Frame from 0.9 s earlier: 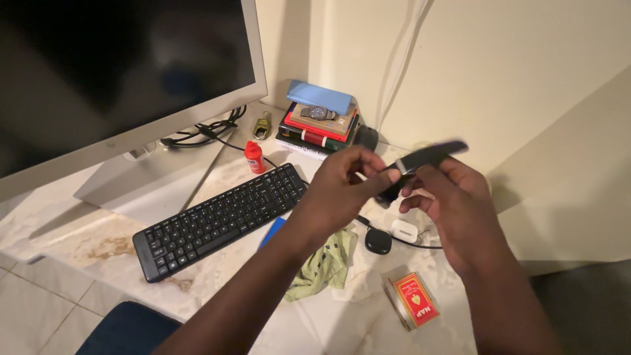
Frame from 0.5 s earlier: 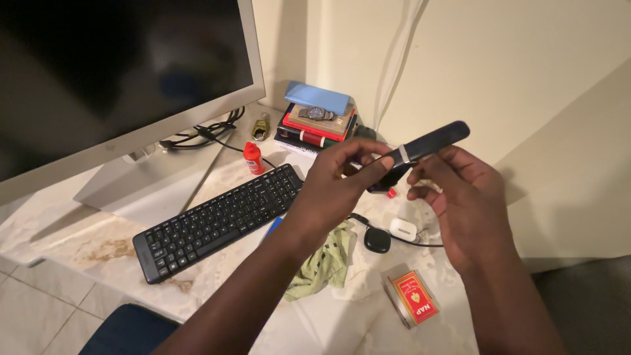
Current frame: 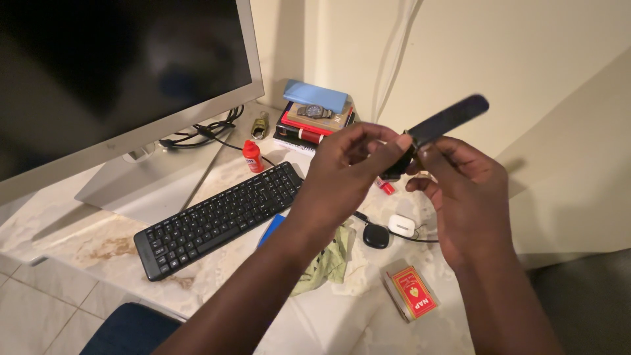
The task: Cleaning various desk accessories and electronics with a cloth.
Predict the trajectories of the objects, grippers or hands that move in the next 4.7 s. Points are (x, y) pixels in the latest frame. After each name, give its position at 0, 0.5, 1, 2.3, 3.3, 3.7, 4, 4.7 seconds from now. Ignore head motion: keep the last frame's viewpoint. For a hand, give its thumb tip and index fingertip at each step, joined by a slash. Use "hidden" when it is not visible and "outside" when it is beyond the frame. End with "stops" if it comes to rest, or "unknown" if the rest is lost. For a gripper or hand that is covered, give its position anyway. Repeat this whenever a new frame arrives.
black smartwatch with black strap: (419, 138) (417, 123) (426, 127) (427, 122) (408, 135) (377, 151) (364, 149) (326, 133)
left hand: (402, 143)/(406, 143) (405, 137)/(403, 146) (404, 143)/(412, 152) (407, 146)/(392, 129) (413, 155)/(423, 95) (388, 127)/(391, 105) (351, 131)/(362, 114) (314, 128)/(307, 128)
right hand: (428, 150)/(419, 148) (429, 141)/(415, 139) (420, 147)/(423, 137) (434, 143)/(455, 123) (425, 144)/(428, 146) (394, 153)/(387, 152) (371, 155)/(370, 149) (327, 140)/(333, 120)

